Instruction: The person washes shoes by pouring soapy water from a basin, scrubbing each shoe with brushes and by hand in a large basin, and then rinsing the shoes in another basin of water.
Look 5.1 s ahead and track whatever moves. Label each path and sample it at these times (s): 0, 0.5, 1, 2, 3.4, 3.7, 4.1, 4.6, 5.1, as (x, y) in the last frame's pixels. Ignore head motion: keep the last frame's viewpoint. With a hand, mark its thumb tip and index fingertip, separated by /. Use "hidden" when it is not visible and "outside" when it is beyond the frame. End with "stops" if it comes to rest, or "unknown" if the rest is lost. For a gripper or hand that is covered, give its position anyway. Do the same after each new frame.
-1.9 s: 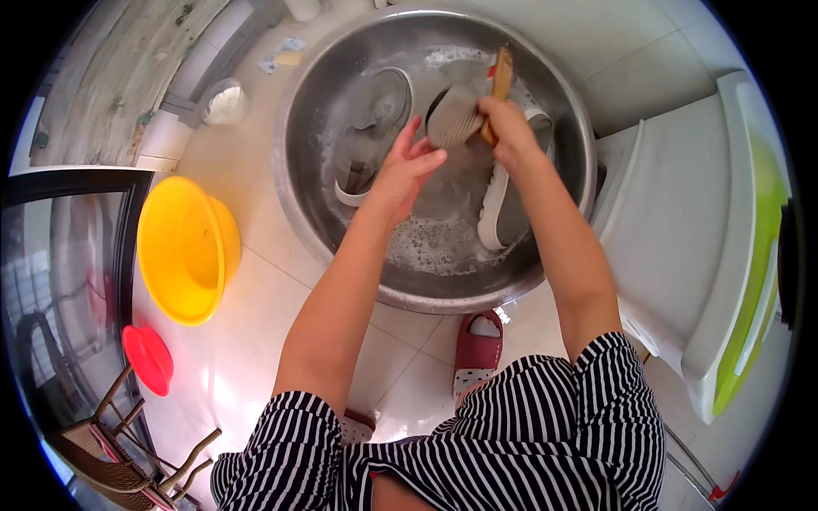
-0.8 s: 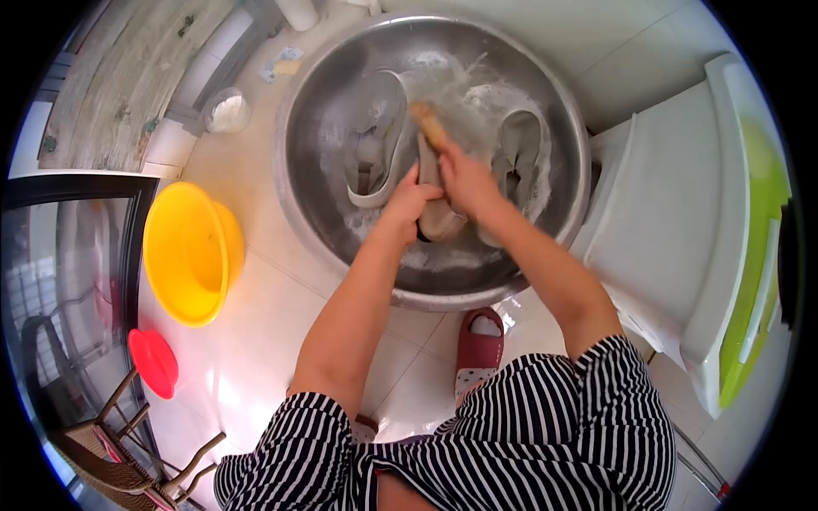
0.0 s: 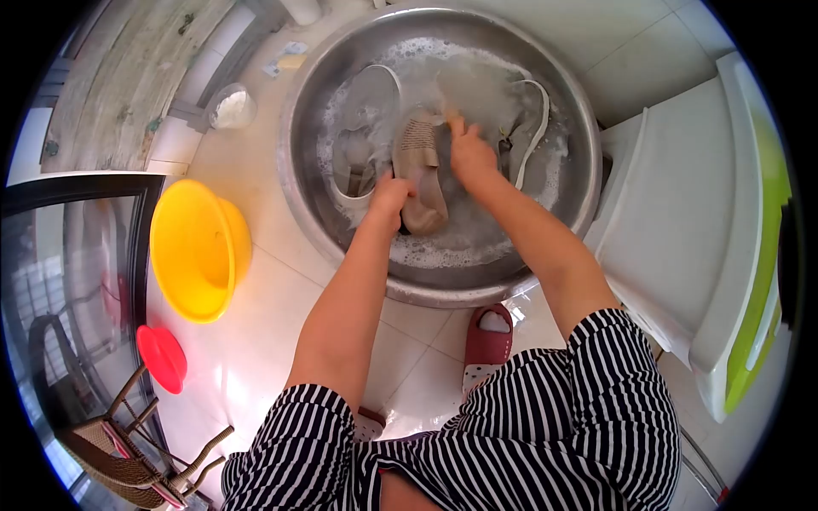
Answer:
beige knit shoe with black sole: (419, 172) (427, 199) (425, 201) (447, 205) (427, 205) (431, 200) (428, 199) (407, 165) (407, 159)
wooden scrub brush: (452, 121) (430, 147) (444, 133) (459, 137) (431, 163) (435, 155) (437, 155) (429, 144) (407, 189)
left hand: (415, 186)/(409, 164) (429, 175)/(434, 154) (427, 178)/(417, 145) (435, 172)/(435, 163) (423, 165)/(424, 174) (430, 164)/(423, 178) (429, 162)/(424, 175) (392, 162)/(406, 164) (382, 172)/(398, 171)
right hand: (453, 140)/(460, 123) (447, 180)/(443, 152) (460, 165)/(453, 141) (464, 159)/(458, 131) (454, 198)/(449, 166) (454, 184)/(451, 152) (455, 178)/(456, 154) (437, 179)/(438, 150) (429, 207)/(422, 175)

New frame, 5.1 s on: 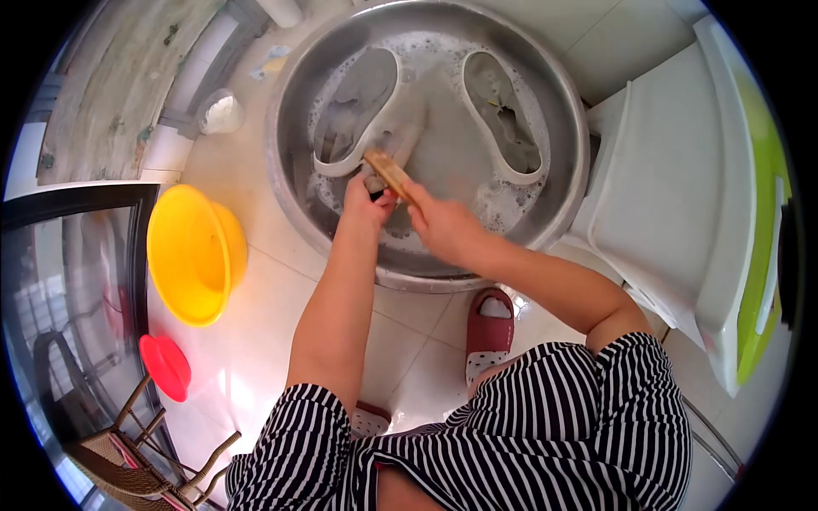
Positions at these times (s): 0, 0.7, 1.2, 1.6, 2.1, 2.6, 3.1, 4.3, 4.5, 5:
beige knit shoe with black sole: (394, 151) (396, 138) (407, 146) (413, 142) (422, 166) (419, 156) (410, 158) (407, 174) (429, 163) (443, 168)
wooden scrub brush: (392, 176) (393, 159) (385, 182) (405, 170) (429, 135) (450, 131) (438, 140) (416, 155) (440, 131) (440, 132)
left hand: (369, 164)/(385, 163) (364, 155)/(381, 142) (377, 155)/(387, 145) (380, 159)/(397, 148) (401, 154)/(406, 145) (394, 186)/(382, 148) (415, 189)/(372, 141) (409, 164)/(423, 153) (416, 159)/(421, 149) (423, 176)/(429, 172)
right hand: (416, 192)/(407, 162) (417, 182)/(408, 154) (415, 215)/(402, 186) (429, 199)/(420, 169) (446, 158)/(441, 139) (464, 145)/(459, 121) (450, 167)/(447, 145) (436, 184)/(438, 157) (453, 159)/(456, 133) (455, 121)/(444, 124)

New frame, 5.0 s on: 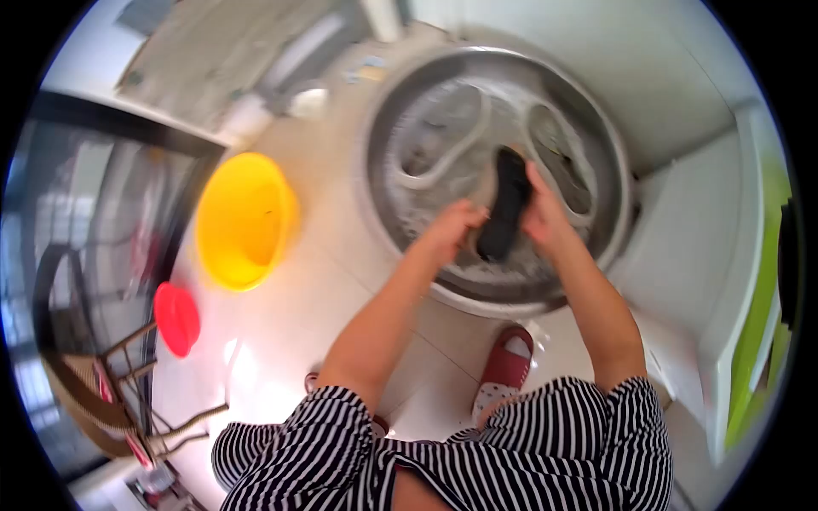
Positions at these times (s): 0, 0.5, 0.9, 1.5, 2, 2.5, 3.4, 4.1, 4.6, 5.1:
beige knit shoe with black sole: (505, 204) (496, 177) (471, 208) (499, 196) (497, 210) (461, 175) (534, 109) hidden hidden hidden
wooden scrub brush: (514, 170) (518, 170) (518, 170) (518, 170) (518, 170) (518, 170) (518, 170) (518, 170) (518, 195) (493, 131)
grey shoe with white sole: (442, 135) (442, 135) (442, 135) (442, 135) (442, 135) (442, 135) (442, 135) (442, 135) (442, 135) (452, 171)
left hand: (488, 206)/(493, 205) (456, 188)/(483, 185) (444, 172)/(474, 182) (511, 204)/(492, 193) (506, 219)/(494, 203) (472, 179)/(459, 164) (390, 161)/(408, 160) (425, 204)/(429, 195) (461, 174)/(453, 148) (457, 209)/(453, 201)
right hand: (525, 165)/(513, 167) (515, 151)/(519, 134) (494, 201)/(475, 193) (503, 160)/(501, 179) (505, 179)/(500, 194) (487, 162)/(504, 149) (572, 95)/(545, 109) (705, 100)/(685, 81) (513, 197)/(518, 166) (506, 154)/(495, 122)

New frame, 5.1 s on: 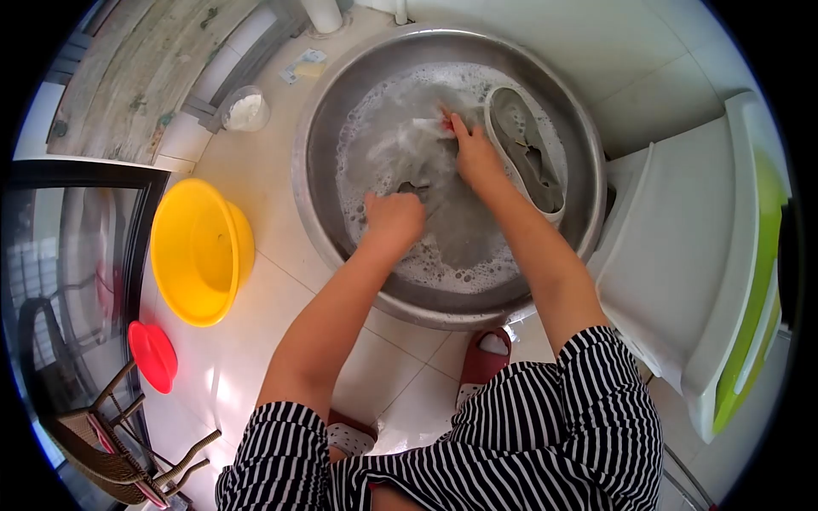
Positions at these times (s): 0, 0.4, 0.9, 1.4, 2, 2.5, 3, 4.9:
wooden scrub brush: (450, 125) (422, 154) (440, 136) (445, 138) (405, 163) (458, 128) (431, 160) (476, 108)
grey shoe with white sole: (406, 172) (390, 190) (391, 207) (357, 190) (358, 174) (371, 158) (370, 146) hidden
left hand: (416, 218)/(411, 208) (412, 161)/(417, 175) (410, 190)/(417, 187) (410, 153)/(439, 152) (415, 157)/(439, 155) (424, 171)/(431, 160) (427, 144)/(456, 143) unknown
right hand: (466, 148)/(451, 113) (440, 178)/(431, 154) (439, 146)/(443, 121) (448, 155)/(451, 124) (417, 172)/(424, 151) (457, 135)/(466, 117) (443, 167)/(452, 146) (468, 124)/(478, 106)

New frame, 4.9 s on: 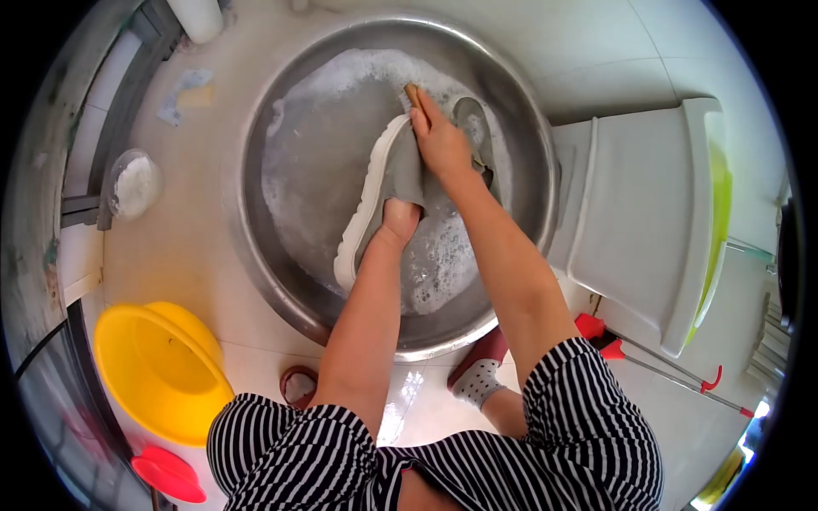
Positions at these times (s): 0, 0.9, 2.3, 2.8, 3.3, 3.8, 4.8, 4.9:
wooden scrub brush: (417, 105) (416, 113) (440, 163) (439, 105) (436, 87) (407, 131) (375, 200) (404, 153)
grey shoe with white sole: hidden (392, 196) (391, 173) (409, 192) (406, 187) (367, 188) (384, 191) (388, 192)
right hand: (408, 124)/(414, 99) (408, 136)/(412, 112) (437, 168)/(458, 133) (434, 109)/(427, 82) (423, 118)/(430, 91) (400, 133)/(407, 113) (398, 199)/(393, 163) (411, 178)/(410, 144)

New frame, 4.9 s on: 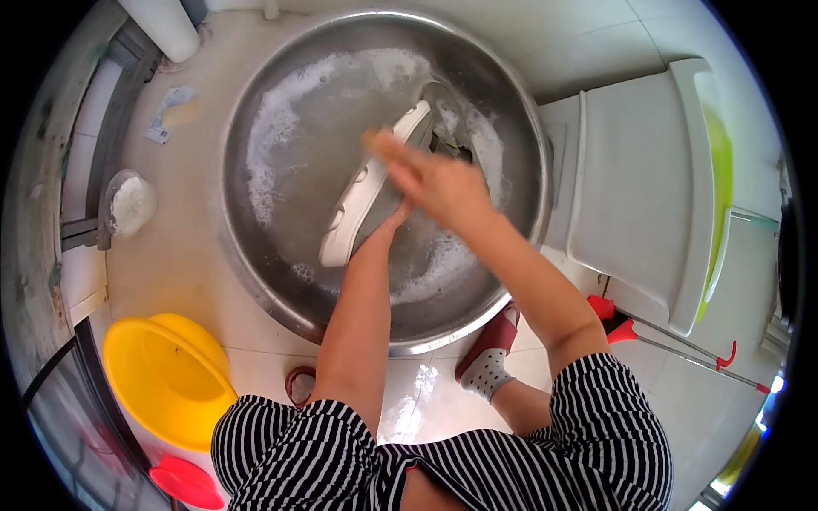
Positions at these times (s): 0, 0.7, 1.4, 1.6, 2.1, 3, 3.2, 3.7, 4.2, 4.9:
wooden scrub brush: (383, 146) (378, 137) (427, 151) (458, 242) (450, 236) (407, 123) (386, 173) (408, 144) (427, 155) (393, 161)
grey shoe with white sole: (376, 187) (360, 192) (402, 179) (405, 191) (387, 180) (404, 193) (402, 195) (398, 196) (375, 206) (390, 207)
left hand: (381, 146)/(397, 134) (365, 140)/(388, 122) (428, 178)/(426, 164) (407, 183)/(404, 170) (383, 139)/(380, 137) (380, 142)/(398, 145) (375, 151)/(393, 153) (383, 150)/(393, 147) (415, 170)/(413, 160) (384, 156)/(395, 157)
right hand: (393, 169)/(389, 136) (393, 135)/(400, 111) (418, 152)/(415, 132) (413, 178)/(411, 163) (433, 171)/(435, 157) (405, 140)/(407, 111) (399, 183)/(395, 150) (407, 161)/(413, 132) (419, 125)/(427, 105) (395, 168)/(397, 145)

